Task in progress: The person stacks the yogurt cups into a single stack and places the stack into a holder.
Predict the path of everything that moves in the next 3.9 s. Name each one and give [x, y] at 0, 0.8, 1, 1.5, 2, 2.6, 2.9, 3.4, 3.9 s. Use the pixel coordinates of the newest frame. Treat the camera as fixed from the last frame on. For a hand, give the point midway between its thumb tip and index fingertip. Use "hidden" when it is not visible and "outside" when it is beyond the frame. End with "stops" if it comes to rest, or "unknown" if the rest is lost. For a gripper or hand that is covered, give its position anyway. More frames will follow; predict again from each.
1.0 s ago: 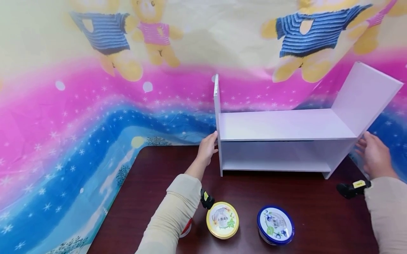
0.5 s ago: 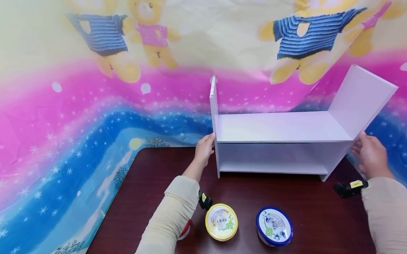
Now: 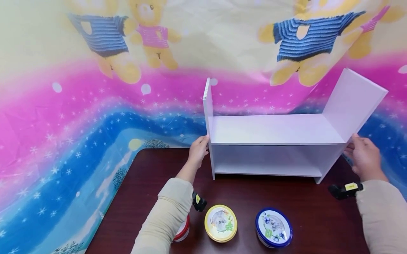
white two-tier shelf: [275, 142] [255, 143] [249, 143] [239, 142] [235, 142] stops
left hand: [211, 134] [191, 135] [186, 136] [176, 137] [172, 137] [170, 141] [171, 148] [169, 163] [166, 184]

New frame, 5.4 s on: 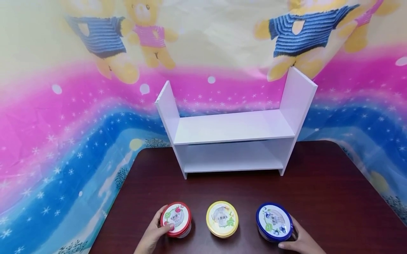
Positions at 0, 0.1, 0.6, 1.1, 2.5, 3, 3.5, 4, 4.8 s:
red-lidded yogurt cup: [176, 220] [176, 220] [177, 220] [178, 220] [184, 207] [195, 197] [216, 194] [230, 195] [248, 197]
left hand: [172, 215] [172, 216] [172, 217] [174, 219] [179, 207] [191, 197] [212, 192] [226, 191] [244, 193]
right hand: [285, 227] [284, 228] [278, 226] [277, 225] [276, 225] [277, 225] [277, 226] [277, 225] [274, 223]

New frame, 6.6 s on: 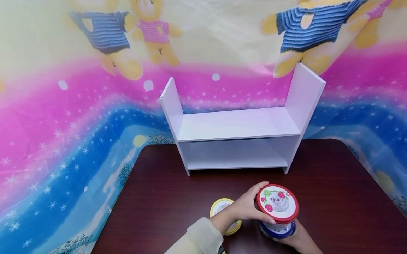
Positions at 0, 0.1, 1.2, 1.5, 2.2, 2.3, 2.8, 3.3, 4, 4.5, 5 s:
left hand: [274, 201] [275, 201] [279, 204] [278, 203] [267, 201] [264, 201] [249, 197] [233, 197] [225, 205] [226, 211] [225, 214]

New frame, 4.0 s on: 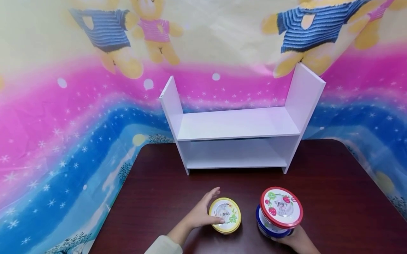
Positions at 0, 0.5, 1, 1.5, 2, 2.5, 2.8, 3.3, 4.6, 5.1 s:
yellow-lidded yogurt cup: [225, 216] [227, 216] [226, 215] [227, 216] [227, 216] [226, 215] [225, 214] [228, 207] [232, 183] [236, 183]
left hand: [224, 204] [225, 210] [224, 213] [224, 214] [224, 215] [224, 214] [224, 213] [225, 204] [230, 178] [234, 176]

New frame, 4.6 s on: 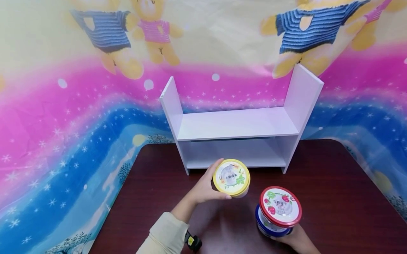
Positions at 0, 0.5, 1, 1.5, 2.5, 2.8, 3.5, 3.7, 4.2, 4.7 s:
yellow-lidded yogurt cup: [232, 179] [237, 177] [246, 178] [258, 182] [277, 192] [280, 192] [284, 193] [285, 193] stops
left hand: [230, 177] [234, 175] [242, 175] [252, 180] [272, 187] [275, 186] [280, 187] stops

